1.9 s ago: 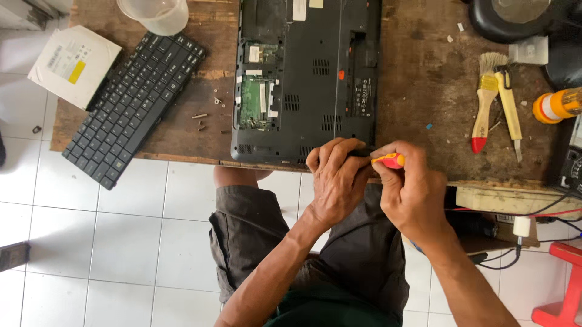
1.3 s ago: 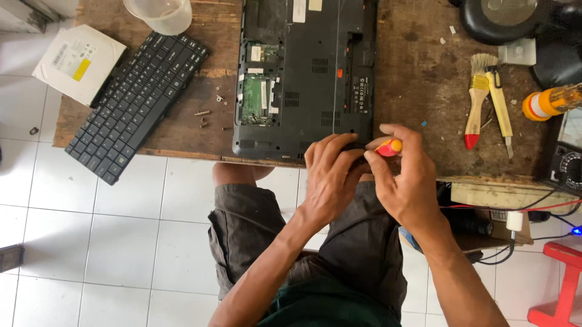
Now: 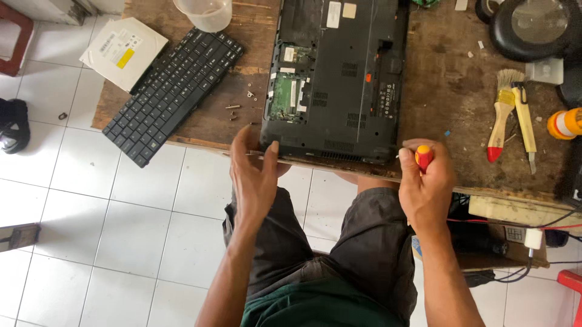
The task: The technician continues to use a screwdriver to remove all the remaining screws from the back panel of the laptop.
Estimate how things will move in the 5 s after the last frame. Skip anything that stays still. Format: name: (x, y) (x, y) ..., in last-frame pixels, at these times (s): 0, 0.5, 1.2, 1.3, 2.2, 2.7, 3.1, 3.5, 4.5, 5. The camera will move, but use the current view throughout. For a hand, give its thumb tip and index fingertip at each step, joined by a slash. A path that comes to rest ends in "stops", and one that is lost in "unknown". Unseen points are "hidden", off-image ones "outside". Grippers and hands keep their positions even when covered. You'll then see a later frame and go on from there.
black laptop: (336, 71) (336, 69) (337, 72) (339, 79) (378, 90) (371, 92) stops
red and yellow screwdriver: (421, 157) (446, 78) outside outside (492, 124) (522, 161) (384, 158) (358, 160) (353, 169) (386, 163)
left hand: (281, 145)/(253, 127) (278, 164)/(263, 159) (297, 157)/(293, 150) (296, 159)/(289, 157) (304, 48)/(296, 53) (226, 104)/(223, 95) (320, 160)/(324, 151) (320, 164)/(325, 164) (318, 174)/(319, 172) (226, 108)/(219, 106)
right hand: (407, 146)/(411, 149) (425, 76)/(425, 69) outside (370, 2)/outside (469, 119)/(475, 124) (496, 147)/(498, 157) (355, 158)/(360, 154) (347, 153)/(331, 156) (349, 170)/(357, 158) (391, 162)/(398, 152)

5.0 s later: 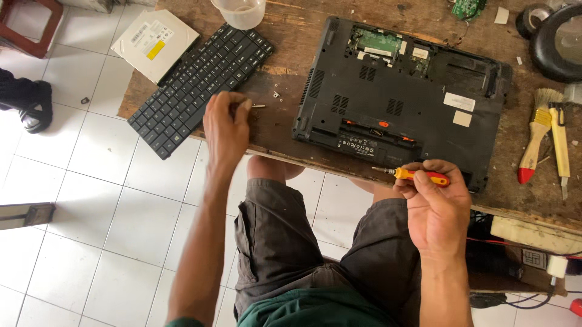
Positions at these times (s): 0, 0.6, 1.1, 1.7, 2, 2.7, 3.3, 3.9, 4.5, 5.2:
red and yellow screwdriver: (413, 175) (447, 183) (453, 186) (435, 173) (425, 164) (419, 145) (417, 151) (410, 153) (402, 160) (410, 157)
small dark screw: hidden hidden hidden (275, 93) (320, 111) (361, 137) (358, 140) (361, 144) (365, 144) (367, 140)
left hand: (252, 106)/(245, 104) (260, 102)/(250, 107) (251, 91)/(246, 98) (278, 98)/(273, 95) (322, 119)/(318, 103) (357, 142)/(359, 124) (351, 141)/(353, 129) (356, 141)/(362, 125) (361, 142)/(367, 126) (363, 137)/(365, 122)
right hand: (418, 175)/(426, 165) (453, 183)/(464, 176) (458, 184)/(471, 178) (437, 176)/(452, 165) (426, 169)/(442, 156) (419, 149)/(435, 135) (416, 152)/(434, 138) (407, 155)/(423, 139) (397, 165)/(402, 145) (410, 160)/(415, 153)

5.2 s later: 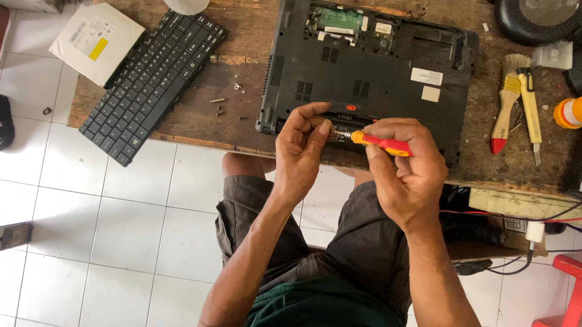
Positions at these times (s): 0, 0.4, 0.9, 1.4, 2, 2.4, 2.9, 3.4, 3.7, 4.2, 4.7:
red and yellow screwdriver: (373, 142) (375, 138) (380, 133) (360, 117) (346, 111) (341, 94) (343, 95) (339, 102) (350, 94) (343, 101) (371, 113)
small dark screw: (331, 126) (331, 126) (334, 128) (320, 119) hidden hidden hidden hidden hidden hidden hidden
left hand: (326, 124)/(327, 107) (326, 125)/(326, 108) (323, 120)/(332, 108) (322, 146)/(316, 120) (322, 141)/(316, 116) (333, 114)/(339, 97) (337, 113)/(341, 101) (339, 115)/(338, 116) (340, 112)/(344, 107) (331, 115)/(341, 106) (331, 130)/(326, 112)
right hand: (373, 144)/(377, 137) (371, 138)/(380, 131) (378, 131)/(386, 125) (356, 117)/(359, 113) (343, 112)/(339, 109) (317, 105)/(352, 85) (311, 109)/(364, 99) (342, 111)/(344, 97) (330, 95)/(377, 105) (326, 114)/(347, 90) (368, 117)/(373, 109)

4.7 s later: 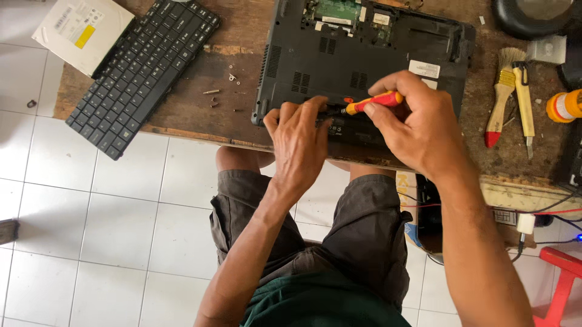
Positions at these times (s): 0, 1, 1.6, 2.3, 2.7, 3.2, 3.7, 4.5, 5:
red and yellow screwdriver: (370, 104) (366, 145) (373, 150) (392, 153) (390, 151) (389, 152) (363, 142) (326, 133) (330, 130)
left hand: (328, 122)/(324, 103) (211, 94)/(197, 77) (208, 110)/(207, 106) (196, 86)/(195, 94) (213, 96)/(210, 93) (221, 106)/(217, 92) (250, 114)/(235, 95) (288, 129)/(289, 102) (288, 134)/(286, 109)
right hand: (367, 108)/(372, 99) (382, 146)/(377, 141) (392, 152)/(389, 148) (409, 157)/(406, 151) (404, 161)/(404, 151) (401, 160)/(401, 150) (376, 146)/(377, 134) (330, 133)/(328, 122) (335, 124)/(336, 121)

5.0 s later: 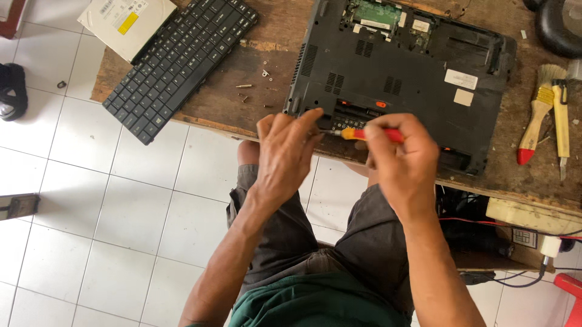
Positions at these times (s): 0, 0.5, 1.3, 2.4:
red and yellow screwdriver: (363, 134) (389, 137) (419, 134) (390, 130)
left hand: (318, 134)/(320, 110) (232, 96)/(233, 96) (233, 93)/(231, 94) (344, 121)/(344, 99)
right hand: (368, 127)/(369, 125) (401, 132)/(400, 131) (435, 132)/(435, 134) (390, 130)/(397, 121)

